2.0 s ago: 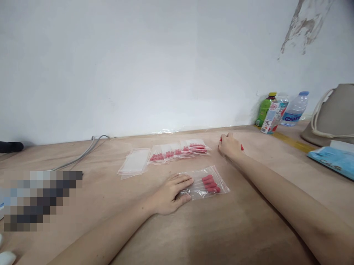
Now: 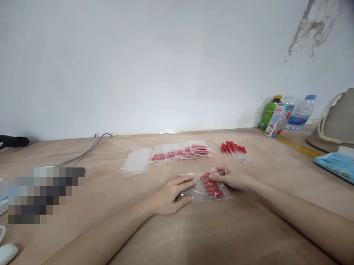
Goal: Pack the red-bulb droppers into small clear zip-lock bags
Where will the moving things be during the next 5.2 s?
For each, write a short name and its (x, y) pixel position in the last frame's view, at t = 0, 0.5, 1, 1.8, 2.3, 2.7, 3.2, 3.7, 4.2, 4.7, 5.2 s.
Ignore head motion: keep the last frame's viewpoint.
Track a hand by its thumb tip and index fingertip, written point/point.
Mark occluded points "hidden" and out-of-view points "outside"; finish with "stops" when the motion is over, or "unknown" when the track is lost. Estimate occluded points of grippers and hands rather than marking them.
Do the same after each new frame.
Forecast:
clear zip-lock bag: (206, 187) (216, 141) (200, 148) stops
clear zip-lock bag: (137, 160) (137, 160) (136, 156) (149, 148) (196, 188) (189, 185) (175, 187) (173, 186) (177, 182) stops
red-bulb dropper: hidden hidden hidden hidden hidden hidden (228, 141) (225, 161) (214, 167) stops
left hand: (191, 201)/(198, 182) (154, 158)/(152, 152) (144, 160)/(142, 158) (151, 155)/(153, 149) (190, 196)/(197, 183) (188, 198)/(191, 188) (162, 197)/(179, 188) (183, 195)/(187, 180) (190, 194)/(192, 177) (190, 194)/(191, 176) (190, 185)/(191, 177)
right hand: (210, 175)/(209, 176) (230, 137)/(225, 136) (208, 148)/(209, 147) (232, 150)/(232, 150) (226, 153)/(230, 156) (227, 151)/(231, 156) (225, 146)/(230, 140) (223, 154)/(228, 153) (214, 165)/(221, 160) stops

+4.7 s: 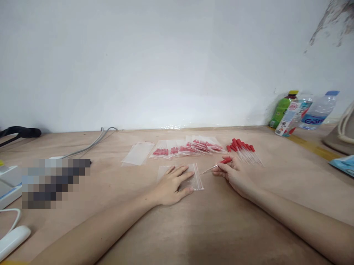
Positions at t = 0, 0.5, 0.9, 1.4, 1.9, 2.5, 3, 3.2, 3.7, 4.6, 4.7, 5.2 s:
clear zip-lock bag: (180, 177) (180, 177) (180, 177) (179, 177) (181, 177) (188, 175) (195, 176) stops
red-bulb dropper: (218, 165) (219, 165) (217, 165) (215, 166) (210, 168) (200, 175) (200, 176) (198, 177) (196, 183) stops
red-bulb dropper: hidden hidden hidden hidden hidden hidden hidden hidden hidden (234, 149) (229, 158) (210, 171)
left hand: (193, 190)/(195, 173) (193, 181)/(195, 173) (191, 179)/(194, 177) (190, 179)/(194, 173) (194, 184)/(194, 169) (191, 176)/(194, 165) (188, 188)/(192, 173) stops
right hand: (217, 163)/(224, 159) (219, 162)/(226, 158) (217, 163)/(224, 159) (215, 164)/(222, 160) (209, 167)/(216, 164) (205, 173)/(206, 172) (207, 169)/(211, 169) (210, 164)/(213, 176) (215, 165)/(217, 164) (231, 141)/(235, 141) (229, 147)/(236, 142) (218, 164)/(219, 163)

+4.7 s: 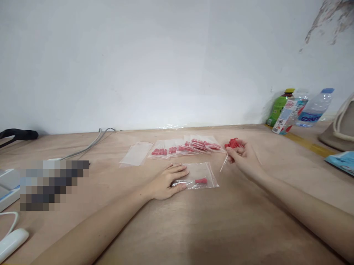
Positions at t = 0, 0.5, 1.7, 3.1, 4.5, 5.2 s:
red-bulb dropper: (227, 157) (208, 170) (194, 179) stops
red-bulb dropper: hidden hidden hidden (206, 168) (193, 176) (193, 176)
right hand: (227, 146)/(234, 141) (216, 163)/(217, 162) (232, 147)/(236, 151) (210, 168)/(212, 167) unknown

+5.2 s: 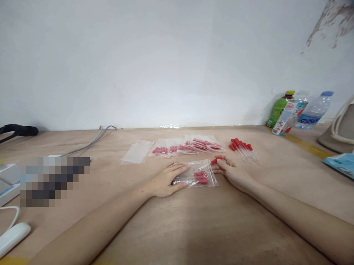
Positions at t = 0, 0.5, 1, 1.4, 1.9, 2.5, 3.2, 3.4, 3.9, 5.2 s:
red-bulb dropper: (209, 164) (196, 170) (192, 172) (192, 172) (192, 172) (192, 172) hidden hidden hidden hidden
red-bulb dropper: hidden hidden hidden (236, 149) (229, 153) (220, 158) (207, 164) (205, 167) (195, 169) hidden
right hand: (216, 159)/(217, 157) (206, 167)/(206, 168) (232, 152)/(232, 152) (234, 151)/(238, 157) unknown

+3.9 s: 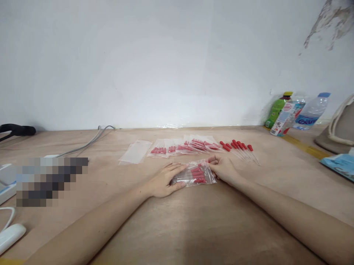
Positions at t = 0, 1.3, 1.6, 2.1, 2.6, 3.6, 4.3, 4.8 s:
clear zip-lock bag: (194, 174) (193, 173) (200, 159) (172, 142) (167, 147) stops
clear zip-lock bag: (136, 152) (136, 152) (136, 152) (138, 149) (137, 149) (173, 143) (195, 180) (196, 179)
red-bulb dropper: (253, 154) (253, 154) (253, 154) (253, 154) (253, 154) (255, 147) (224, 161) (212, 169)
left hand: (185, 184)/(190, 166) (184, 184)/(189, 164) (176, 166)/(178, 155) (143, 152)/(136, 148) (139, 153)/(140, 155) (166, 153)/(168, 152) (193, 192)/(197, 178) (193, 192)/(196, 171)
right hand: (201, 164)/(206, 163) (201, 165)/(202, 169) (211, 148)/(209, 150) (176, 139)/(179, 141) (199, 160)/(199, 161) (248, 140)/(246, 146) (224, 157)/(230, 148) (219, 166)/(220, 165)

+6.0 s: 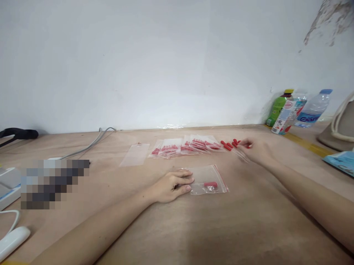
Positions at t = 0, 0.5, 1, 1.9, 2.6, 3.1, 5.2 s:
red-bulb dropper: hidden (253, 153) (240, 151) (207, 178) (200, 183) stops
red-bulb dropper: hidden hidden hidden (268, 156) (261, 154) (246, 146) (199, 180)
right hand: (237, 149)/(239, 149) (241, 140)/(252, 141) (239, 146)/(241, 145) (216, 178)/(215, 178) (257, 147)/(264, 150) (245, 141)/(247, 134) (242, 146)/(247, 148)

